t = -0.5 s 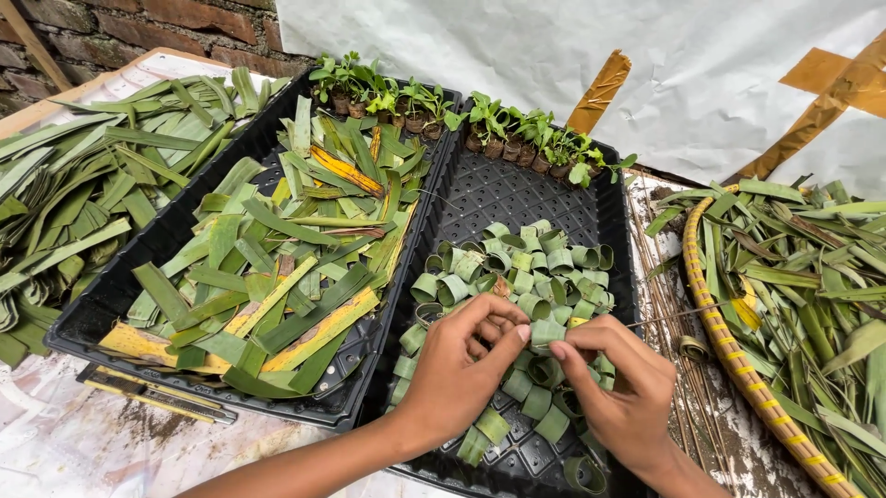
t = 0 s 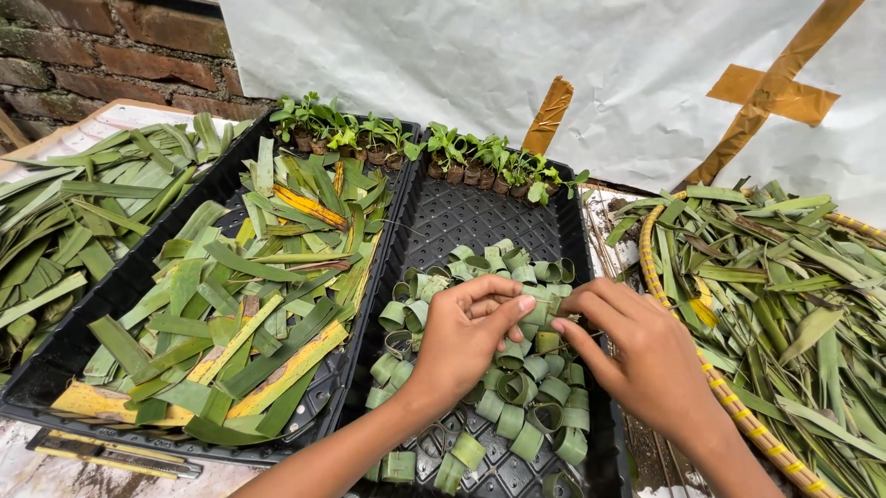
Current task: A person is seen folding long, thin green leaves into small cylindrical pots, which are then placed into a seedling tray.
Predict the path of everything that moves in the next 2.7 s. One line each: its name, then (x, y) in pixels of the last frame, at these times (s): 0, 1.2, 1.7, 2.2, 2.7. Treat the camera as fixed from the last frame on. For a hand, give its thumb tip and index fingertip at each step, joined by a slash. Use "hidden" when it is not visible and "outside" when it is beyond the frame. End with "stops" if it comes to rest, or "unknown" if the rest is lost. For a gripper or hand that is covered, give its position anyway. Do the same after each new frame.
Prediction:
small rolled green leaf pot: (541, 306) (515, 316) (525, 334) (528, 349) (524, 323)
left hand: (531, 302)/(531, 303) (512, 317)/(512, 322) (514, 330)/(516, 333) (518, 345)/(523, 354) (514, 318)/(518, 322)
right hand: (557, 324)/(568, 320) (536, 338)/(525, 323) (542, 343)/(535, 346) (538, 354)/(538, 374) (555, 339)/(546, 334)

